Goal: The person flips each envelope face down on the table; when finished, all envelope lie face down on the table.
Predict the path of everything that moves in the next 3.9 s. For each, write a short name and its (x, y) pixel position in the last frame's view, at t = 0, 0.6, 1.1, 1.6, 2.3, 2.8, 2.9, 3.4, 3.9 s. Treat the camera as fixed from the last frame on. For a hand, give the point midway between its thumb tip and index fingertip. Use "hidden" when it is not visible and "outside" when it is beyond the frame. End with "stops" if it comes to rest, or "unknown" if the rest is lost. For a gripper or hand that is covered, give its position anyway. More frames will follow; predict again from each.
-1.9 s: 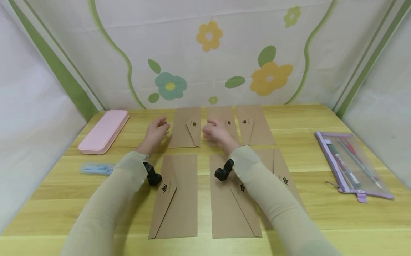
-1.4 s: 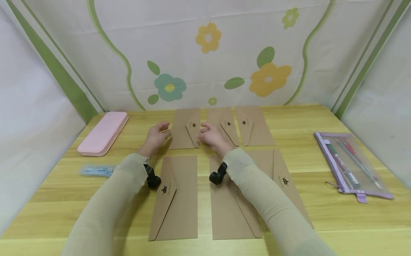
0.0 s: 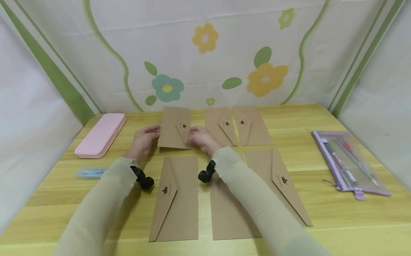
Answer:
brown paper envelope: (175, 128) (170, 126) (174, 122) (180, 120) (181, 116) (182, 115) (182, 114) stops
left hand: (157, 130) (154, 123) (163, 114) (174, 111) (175, 111) (176, 111) (176, 111) (181, 109) (180, 107)
right hand: (187, 135) (179, 134) (183, 129) (185, 129) (177, 128) (177, 132) (177, 132) (181, 128) (187, 124)

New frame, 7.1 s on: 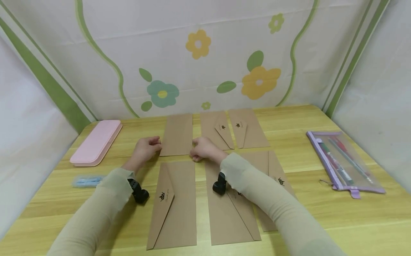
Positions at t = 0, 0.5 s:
left hand: (158, 142) (162, 134)
right hand: (191, 147) (196, 136)

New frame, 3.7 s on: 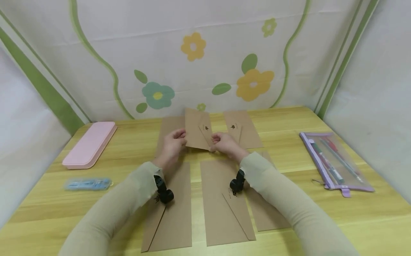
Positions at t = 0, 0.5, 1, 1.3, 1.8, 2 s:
brown paper envelope: (198, 129) (190, 129) (192, 124) (196, 122) (201, 120) (202, 120)
left hand: (185, 135) (176, 133) (184, 125) (192, 120) (200, 118) (201, 118)
right hand: (210, 144) (201, 145) (200, 146) (201, 145) (203, 142) (201, 137)

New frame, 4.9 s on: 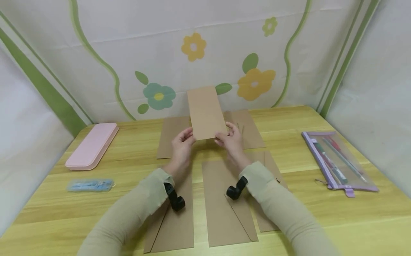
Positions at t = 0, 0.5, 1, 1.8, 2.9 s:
brown paper envelope: (207, 113) (209, 126) (211, 132) stops
left hand: (194, 133) (196, 142) (198, 147) (198, 149) (217, 131)
right hand: (221, 128) (225, 138) (226, 143) (226, 145) (244, 126)

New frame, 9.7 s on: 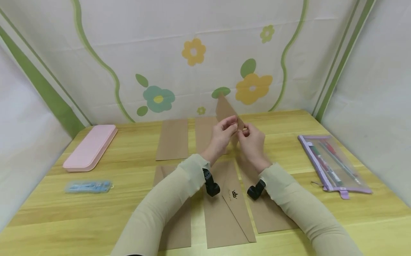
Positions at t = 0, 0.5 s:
brown paper envelope: (231, 118) (240, 112)
left hand: (237, 120) (225, 126)
right hand: (240, 129) (255, 127)

